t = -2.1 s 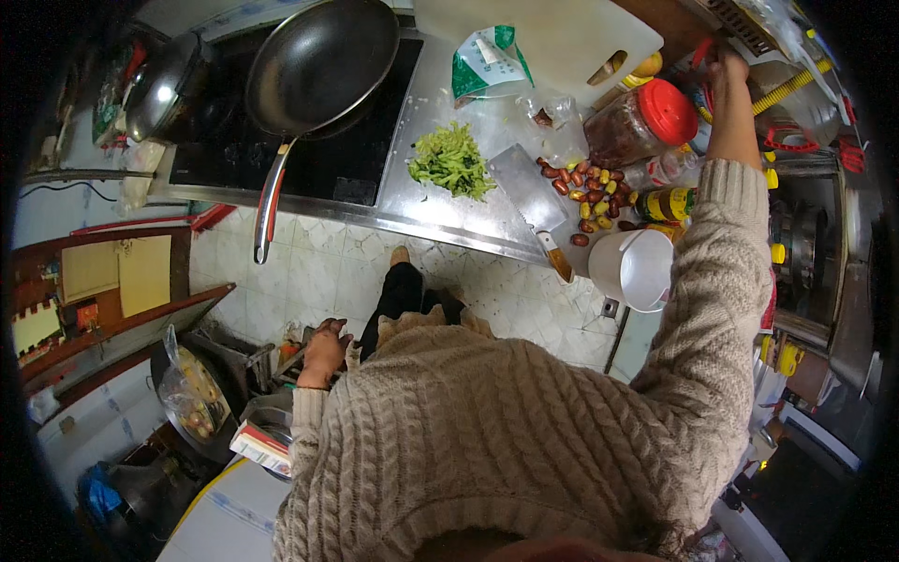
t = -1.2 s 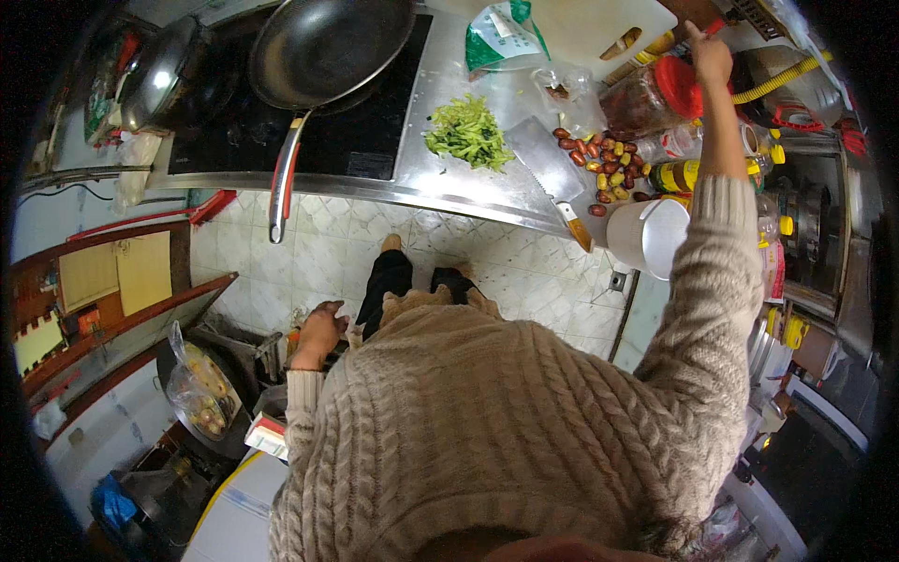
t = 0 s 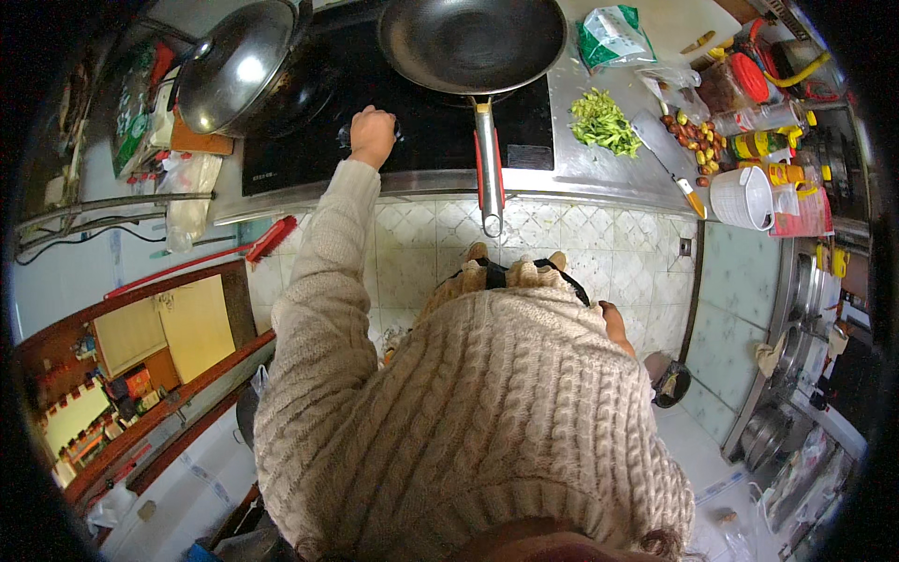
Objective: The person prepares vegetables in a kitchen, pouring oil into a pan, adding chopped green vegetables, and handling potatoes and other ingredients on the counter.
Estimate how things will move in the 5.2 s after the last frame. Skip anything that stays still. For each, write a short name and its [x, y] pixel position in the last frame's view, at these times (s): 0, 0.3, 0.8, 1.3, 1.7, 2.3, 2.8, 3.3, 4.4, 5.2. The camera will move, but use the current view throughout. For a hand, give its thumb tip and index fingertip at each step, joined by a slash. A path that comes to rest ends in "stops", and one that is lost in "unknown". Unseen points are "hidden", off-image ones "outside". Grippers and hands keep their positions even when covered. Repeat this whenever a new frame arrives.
black stove knob: [385, 132] [383, 135] [383, 136] [382, 129] [385, 130] [380, 130] [372, 130] [363, 131] [346, 128] [389, 130]
left hand: [387, 138]/[389, 120] [397, 136]/[383, 133] [404, 135]/[385, 136] [405, 131]/[388, 130] [411, 127]/[392, 129] [404, 129]/[384, 130] [396, 129]/[369, 128] [378, 131]/[349, 134] [344, 133]/[331, 127] [341, 115]/[335, 127]
right hand: [593, 313]/[595, 303] [587, 312]/[593, 303] [586, 306]/[588, 298] [466, 172]/[476, 169] [468, 186]/[472, 185] [554, 236]/[546, 237] [574, 263]/[567, 262] [555, 317]/[552, 318] [554, 328]/[552, 327] [596, 262]/[599, 253]

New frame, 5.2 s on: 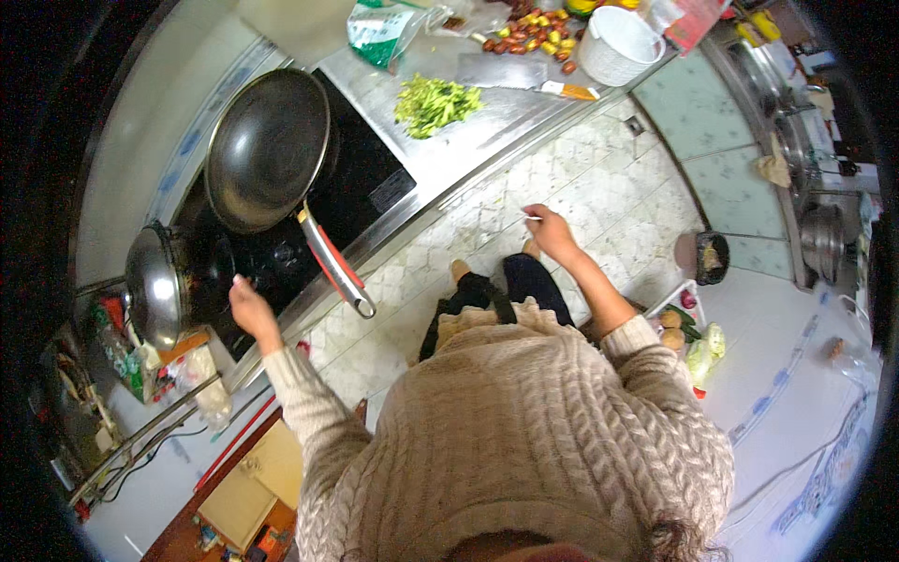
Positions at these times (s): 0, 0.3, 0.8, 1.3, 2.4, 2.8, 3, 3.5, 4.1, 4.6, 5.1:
left hand: [238, 276]/[246, 283] [286, 324]/[305, 329] [553, 218]/[551, 186] [492, 209]/[526, 192] [313, 391]/[308, 392] [274, 449]/[261, 441] [275, 437]/[267, 432] [279, 420]/[283, 418] [326, 412]/[327, 409] [257, 369]/[261, 372] [136, 289]/[123, 277]
right hand: [528, 222]/[527, 211] [483, 203]/[479, 191] [545, 176]/[507, 183] [516, 282]/[487, 280] [470, 542]/[458, 535] [454, 511]/[443, 507] [400, 493]/[391, 489] [352, 510]/[355, 515] [350, 511]/[346, 515] [217, 353]/[209, 361] [238, 374]/[235, 367]

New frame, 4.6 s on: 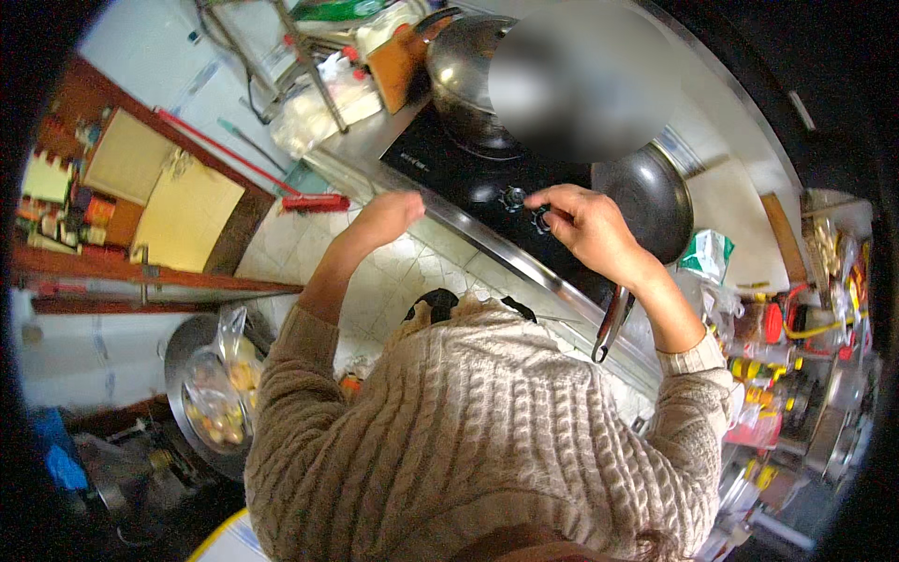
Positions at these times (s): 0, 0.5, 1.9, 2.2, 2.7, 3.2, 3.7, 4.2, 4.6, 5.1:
domed steel pot lid: [466, 67] [495, 61] [505, 67] [506, 68] [516, 69] stops
left hand: [422, 211]/[412, 213] [518, 46]/[525, 25] [522, 47]/[532, 33] [522, 47]/[532, 34] [510, 31]/[518, 24] [373, 221]/[377, 220] [375, 270]/[371, 271] [423, 259]/[418, 254] [451, 304]/[454, 302] [502, 367]/[505, 360]
right hand: [551, 217]/[536, 202] [490, 225]/[486, 213] [516, 280]/[514, 276] [516, 282]/[512, 278] [506, 301]/[504, 297] [479, 279]/[476, 278] [488, 314]/[487, 311] [441, 382]/[446, 377] [448, 414]/[454, 407] [484, 472]/[486, 459]

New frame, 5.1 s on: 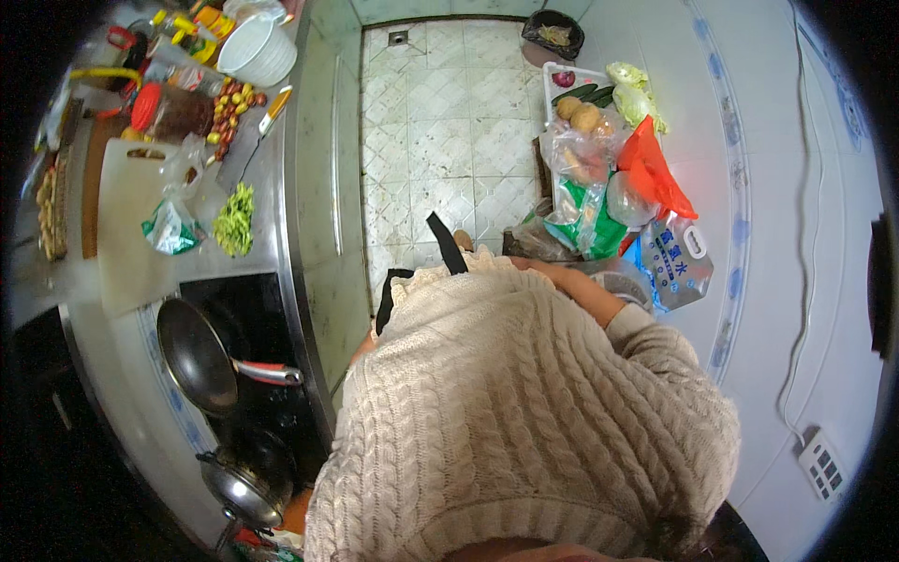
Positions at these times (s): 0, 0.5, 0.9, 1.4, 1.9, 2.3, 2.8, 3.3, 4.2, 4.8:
white and blue pouch: [256, 8] [256, 8] [256, 8] [256, 8] [256, 8] [256, 8] [256, 8] [246, 20] [280, 2] [284, 3]
left hand: [396, 326]/[392, 317] [380, 235]/[380, 231] [360, 100]/[365, 112] [391, 84]/[393, 88] [423, 72]/[424, 83] [428, 126]/[422, 134] [392, 149]/[383, 156] [405, 117]/[382, 128] [421, 143]/[407, 141] [388, 90]/[383, 101]
right hand: [508, 276]/[498, 266] [540, 231]/[537, 219] [498, 67]/[486, 71] [520, 51]/[527, 54] [514, 20]/[519, 22] outside outside [256, 19]/[261, 16] outside outside

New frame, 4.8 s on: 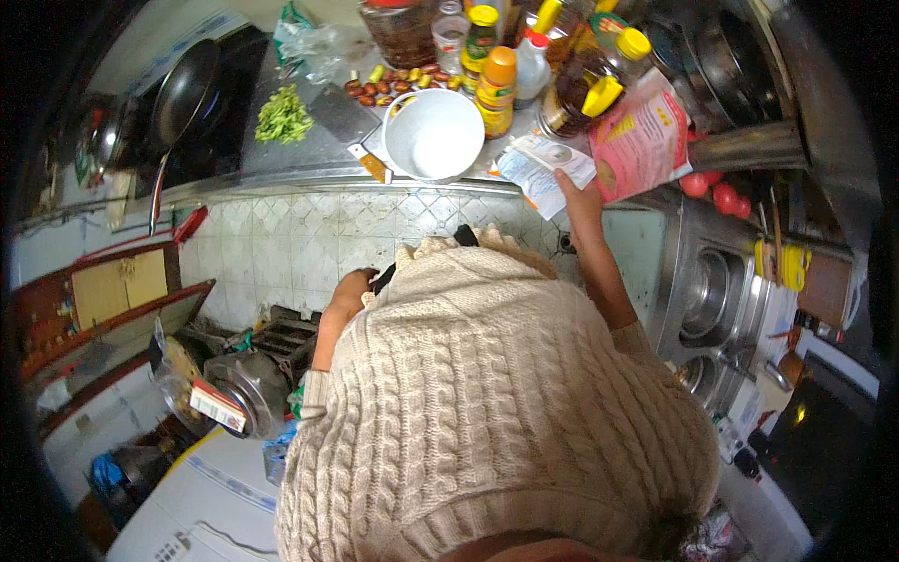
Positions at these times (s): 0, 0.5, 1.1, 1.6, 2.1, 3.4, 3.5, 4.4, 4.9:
white plastic basket: [433, 135] [435, 137] [280, 202] [294, 238] [306, 228] [232, 242] [218, 256] [216, 187] [196, 214]
white and blue pouch: [542, 171] [524, 168] [448, 138] [523, 150] [545, 136] [563, 138] stops
left hand: [382, 283]/[379, 272] [402, 157]/[399, 180] [269, 244]/[279, 254] [284, 274]/[296, 285] [291, 262]/[301, 274] [258, 276]/[264, 286] [250, 280]/[257, 294] [251, 217]/[247, 224] [229, 245]/[224, 256]
right hand: [562, 170]/[568, 161] [528, 152]/[545, 151] [466, 119]/[471, 117] [536, 133]/[553, 126] [539, 140]/[543, 136] [439, 131]/[444, 122] [441, 147]/[445, 140] [534, 324]/[538, 322] [643, 382]/[651, 396]

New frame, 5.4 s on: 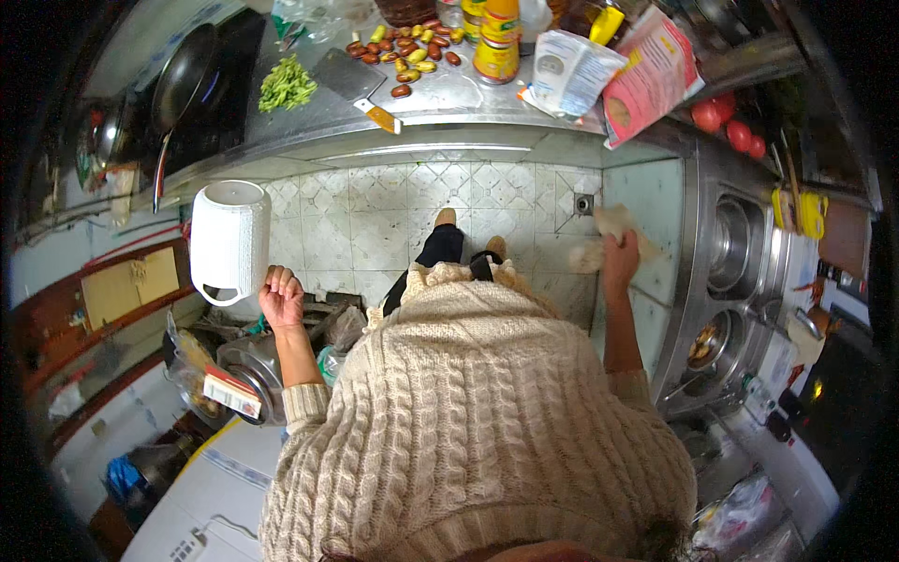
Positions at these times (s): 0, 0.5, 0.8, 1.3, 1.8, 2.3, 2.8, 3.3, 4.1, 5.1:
white plastic basket: [230, 240] [225, 276] [200, 263] [206, 245] [214, 245] [222, 250] [230, 249] [230, 234] [235, 231] [231, 241]
beige dishcloth: [612, 239] [434, 98] [454, 72] [428, 57] [437, 45] [423, 48] [424, 60] [399, 74] [471, 114] [445, 48]
left hand: [266, 272]/[267, 283] [260, 298]/[264, 307] [234, 285]/[235, 295] [231, 272]/[235, 283] [242, 274]/[243, 284] [245, 280]/[250, 291] [253, 280]/[258, 291] [251, 269]/[254, 278] [254, 265]/[257, 278] [247, 277]/[248, 289]
right hand: [612, 236]/[616, 236] [462, 71]/[478, 54] [444, 56]/[468, 33] [422, 63]/[430, 42] [437, 65]/[441, 48] [422, 65]/[410, 50] [449, 88]/[434, 71] [437, 107]/[417, 93] [507, 120]/[490, 101] [455, 75]/[456, 56]

